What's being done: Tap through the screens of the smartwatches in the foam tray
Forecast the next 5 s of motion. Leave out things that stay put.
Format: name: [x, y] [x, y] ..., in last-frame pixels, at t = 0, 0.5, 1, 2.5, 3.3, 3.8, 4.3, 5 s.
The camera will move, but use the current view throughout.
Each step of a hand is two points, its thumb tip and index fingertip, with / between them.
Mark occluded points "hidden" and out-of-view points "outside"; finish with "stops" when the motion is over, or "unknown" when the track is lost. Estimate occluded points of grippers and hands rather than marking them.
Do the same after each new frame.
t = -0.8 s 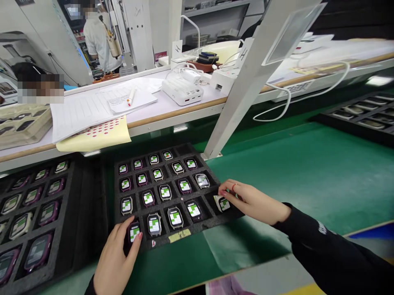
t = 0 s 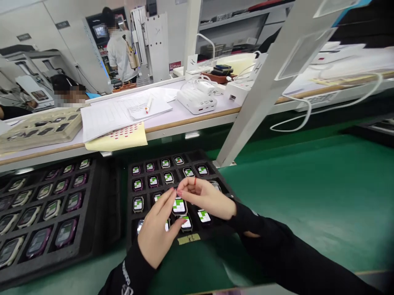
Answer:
white-cased smartwatch: [179, 206] [157, 205] [154, 207] [134, 193] [141, 196] [145, 198] [148, 200] [148, 202]
purple-cased smartwatch: [140, 227] hidden hidden [137, 238] [154, 203] [154, 207] [160, 200] [162, 198]
left hand: [178, 217]/[176, 190] [165, 211]/[159, 193] [147, 206]/[158, 198] [142, 197]/[134, 184] [149, 201]/[141, 185] [161, 215]/[159, 199] [155, 206]/[148, 190] [160, 209]/[152, 193]
right hand: [176, 191]/[179, 192] [166, 206]/[163, 205] [155, 210]/[162, 212] [142, 228]/[140, 231] [155, 193]/[158, 194] [155, 193]/[159, 196] [160, 189]/[162, 193] [162, 187]/[164, 190]

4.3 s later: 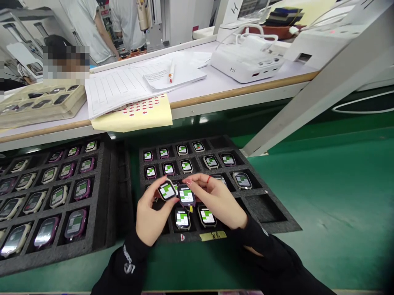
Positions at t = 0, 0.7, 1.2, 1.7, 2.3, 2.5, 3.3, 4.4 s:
white-cased smartwatch: [167, 191] [166, 193] [168, 202] [160, 197] [171, 210] [171, 208] hidden [158, 149]
purple-cased smartwatch: [186, 194] [188, 192] [184, 201] [170, 188] [174, 190] [174, 190] [183, 189] [200, 136]
left hand: [175, 198]/[167, 179] [182, 203]/[170, 183] [189, 214]/[182, 192] [171, 191]/[169, 182] [172, 192]/[179, 195] [175, 194]/[179, 189] unknown
right hand: [185, 181]/[183, 183] [187, 178]/[186, 181] [182, 187]/[179, 190] [181, 193]/[176, 190] [176, 190]/[183, 193] [176, 191]/[182, 189] [179, 186]/[177, 185] [202, 132]/[184, 125]

